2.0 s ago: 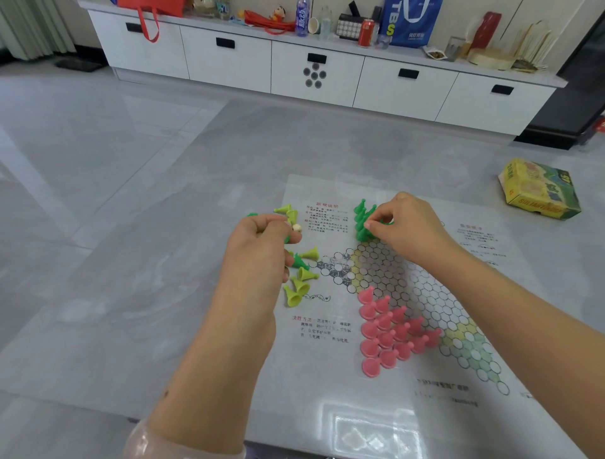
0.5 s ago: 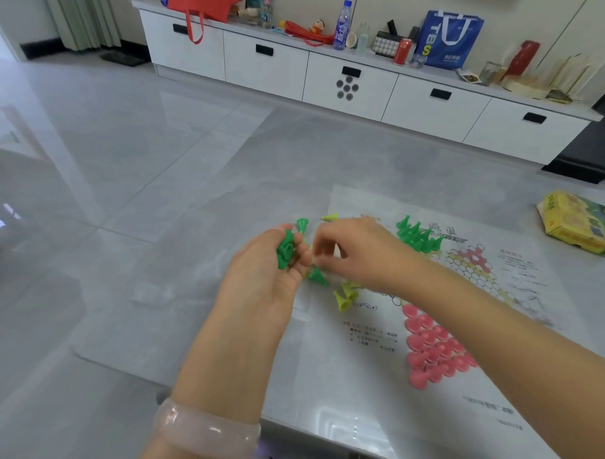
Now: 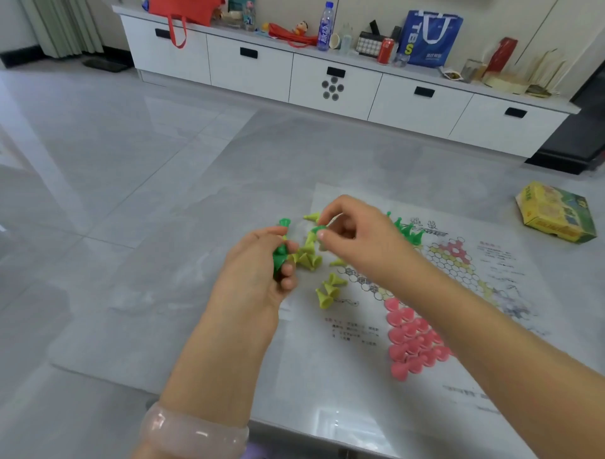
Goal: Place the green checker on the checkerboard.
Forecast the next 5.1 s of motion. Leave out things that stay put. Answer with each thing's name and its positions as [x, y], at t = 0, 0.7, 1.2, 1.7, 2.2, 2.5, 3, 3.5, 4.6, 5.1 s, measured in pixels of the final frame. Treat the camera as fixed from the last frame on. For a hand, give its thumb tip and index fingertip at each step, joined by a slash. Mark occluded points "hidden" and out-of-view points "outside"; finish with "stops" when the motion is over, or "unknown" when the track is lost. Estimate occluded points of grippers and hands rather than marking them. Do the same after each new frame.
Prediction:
green checker: [319, 231] [362, 266] [448, 243] [433, 248] stops
green checker: hidden hidden hidden hidden [372, 253] [386, 256] [379, 263] [438, 244] [431, 248] [425, 248]
green checker: hidden hidden hidden hidden hidden hidden hidden hidden [370, 246] [307, 234]
bunch of green checkers: [280, 258] [355, 280] [368, 278] [360, 266] [361, 269] [374, 273] [367, 275] [360, 273] hidden [295, 257]
left hand: [278, 238]/[289, 230] [362, 253]/[372, 264] [374, 262]/[387, 257] [370, 238]/[373, 247] [368, 241]/[373, 247] [377, 244]/[391, 252] [373, 246]/[389, 252] [361, 255]/[372, 248] [381, 250]/[377, 251] [288, 210]/[302, 225]
right hand: [315, 232]/[317, 229] [381, 270]/[373, 264] [458, 236]/[453, 233] [435, 238]/[431, 235] [441, 234]/[438, 226] [397, 242]/[390, 241] [382, 250]/[379, 253] [439, 228]/[436, 233] [430, 228]/[428, 232] [343, 236]/[339, 232]

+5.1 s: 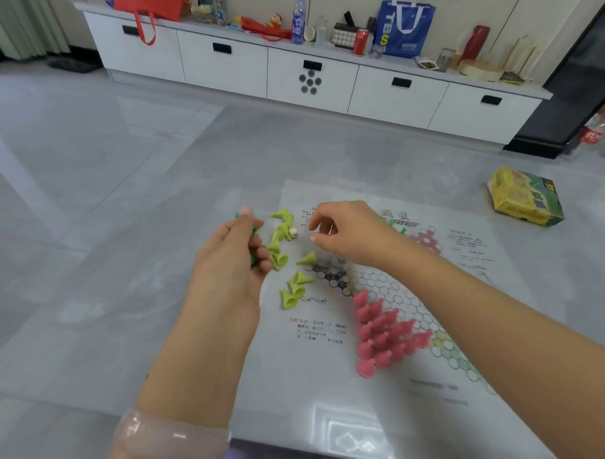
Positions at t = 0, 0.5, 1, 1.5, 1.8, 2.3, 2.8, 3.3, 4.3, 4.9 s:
green checker: [252, 223] [246, 222] [260, 223] [409, 202] [403, 237] [385, 244] [383, 244] hidden hidden hidden
green checker: [267, 233] [191, 223] [220, 225] [300, 230] [321, 232] [326, 232] [327, 232] [345, 244] [372, 244] [371, 245]
green checker: hidden [206, 261] [222, 262] hidden hidden hidden hidden [314, 255] [294, 239] [300, 245]
left hand: [245, 209]/[259, 223] [200, 214]/[215, 214] [230, 226]/[241, 218] [307, 237]/[319, 231] [330, 238]/[341, 233] [333, 235]/[335, 227] [335, 239]/[333, 228] [350, 246]/[326, 240] [291, 252]/[311, 233] [306, 250]/[312, 227]
right hand: [310, 232]/[306, 228] [247, 223]/[233, 219] [258, 217]/[253, 214] [406, 198]/[406, 193] [402, 231]/[397, 227] [383, 235]/[380, 232] [382, 237]/[380, 233] [350, 229]/[341, 233] [373, 230]/[371, 235] [373, 231]/[370, 233]

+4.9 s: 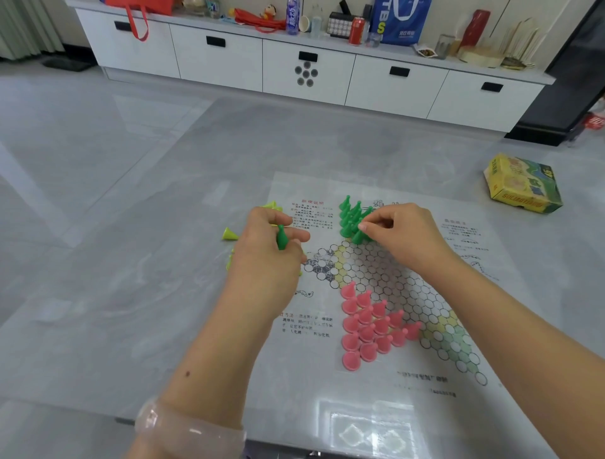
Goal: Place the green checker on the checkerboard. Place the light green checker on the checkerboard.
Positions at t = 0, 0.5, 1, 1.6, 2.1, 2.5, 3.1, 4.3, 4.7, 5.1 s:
green checker: [359, 237] hidden hidden hidden hidden hidden hidden hidden hidden [372, 241]
green checker: [282, 238] [302, 249] [322, 214] [348, 239] [346, 240] [347, 240] hidden hidden hidden [361, 244]
light green checker: hidden hidden hidden hidden hidden hidden hidden [252, 227] [342, 279] [467, 280]
bunch of light green checkers: hidden hidden hidden hidden hidden hidden [224, 233] [250, 238] [355, 288] [400, 312]
left hand: [289, 242]/[294, 218] [307, 250]/[311, 216] [309, 248]/[307, 227] [272, 270]/[285, 249] [275, 269]/[282, 250] [278, 266]/[282, 252] [227, 218]/[244, 213] [262, 229]/[284, 220] [354, 272]/[377, 269] [407, 277]/[423, 292]
right hand: [361, 222]/[359, 224] [306, 238]/[298, 235] [330, 202]/[326, 207] [347, 225]/[346, 230] [346, 225]/[346, 231] [348, 227]/[347, 232] [307, 234]/[304, 220] [250, 241]/[244, 227] [342, 290]/[334, 270] [453, 289]/[456, 275]

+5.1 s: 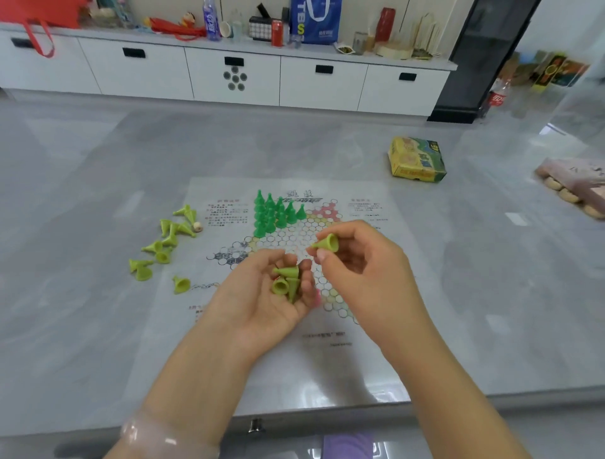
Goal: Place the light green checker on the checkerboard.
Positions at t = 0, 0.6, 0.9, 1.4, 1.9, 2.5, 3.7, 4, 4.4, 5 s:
light green checker: [327, 243] [353, 250] [335, 264] [326, 245] [381, 224] [391, 245] stops
light green checker: hidden hidden hidden hidden hidden [271, 237] [322, 255] [367, 213] [378, 238] [379, 242]
bunch of light green checkers: [286, 282] [311, 285] [315, 279] [297, 256] [303, 274] [260, 263] [294, 266] [276, 256] [286, 266] [282, 267]
left hand: [293, 251]/[300, 261] [321, 250]/[330, 271] [348, 254]/[338, 289] [316, 246]/[330, 268] [322, 250]/[329, 253] [269, 231]/[284, 229] [342, 259]/[326, 267] [305, 243]/[311, 242] [296, 259]/[310, 244] [294, 259]/[306, 244]
right hand: [321, 253]/[316, 240] [340, 262]/[339, 250] [325, 275]/[325, 272] [339, 252]/[327, 251] [383, 226]/[378, 221] [396, 241]/[392, 240] [325, 247]/[316, 248] [379, 207]/[372, 211] [384, 226]/[381, 228] [387, 229]/[380, 236]

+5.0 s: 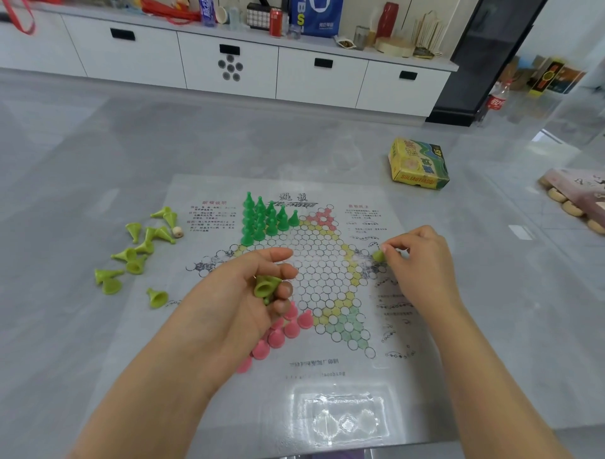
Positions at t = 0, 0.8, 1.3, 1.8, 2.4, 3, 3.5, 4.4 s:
light green checker: [265, 288] [279, 287] [299, 272] [393, 257] [383, 264] stops
bunch of light green checkers: [270, 289] [286, 288] [294, 287] [286, 261] [297, 263] [295, 261] [194, 259] outside
left hand: [285, 280]/[299, 263] [269, 241]/[307, 251] [297, 280]/[324, 260] [312, 261]/[307, 264] [305, 271]/[314, 267] [304, 267]/[312, 264] [278, 254]/[287, 249] outside
right hand: [387, 241]/[379, 248] [282, 297]/[268, 277] [302, 277]/[286, 265] [397, 245]/[390, 248] [390, 255]/[382, 259] [384, 263]/[381, 262] [347, 249]/[339, 246] [117, 265]/[116, 257]

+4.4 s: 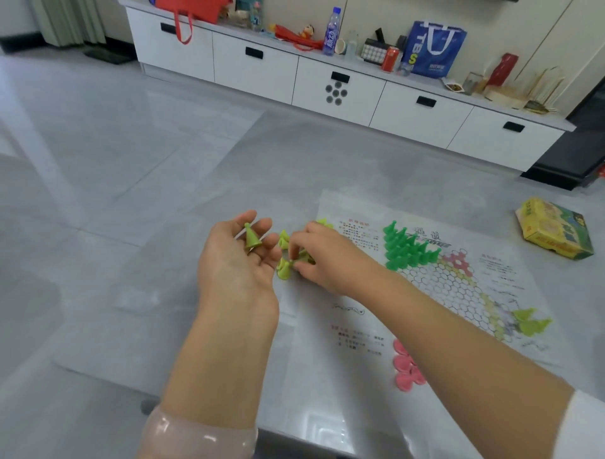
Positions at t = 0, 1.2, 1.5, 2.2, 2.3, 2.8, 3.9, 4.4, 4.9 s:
bunch of light green checkers: [251, 238] [425, 295] [432, 298] [420, 295] [423, 294] [417, 281] [436, 292] [447, 311] [434, 300]
light green checker: hidden [439, 312] [462, 315] [555, 283] [583, 281] [512, 301] hidden hidden hidden
light green checker: hidden hidden hidden hidden hidden hidden hidden [455, 304] [492, 281]
left hand: [244, 223]/[261, 211] [446, 281]/[460, 269] [446, 281]/[463, 270] [432, 271]/[450, 268] [430, 271]/[451, 272] [429, 274]/[459, 274] [454, 297]/[468, 275] [473, 304]/[481, 284] [449, 298]/[467, 284]
right hand: [292, 262]/[289, 253] [443, 301]/[436, 298] [468, 312]/[460, 294] [554, 282]/[566, 278] [578, 279]/[589, 276] [518, 296]/[512, 293] [517, 273]/[499, 265] [464, 300]/[451, 293] [503, 277]/[499, 274]

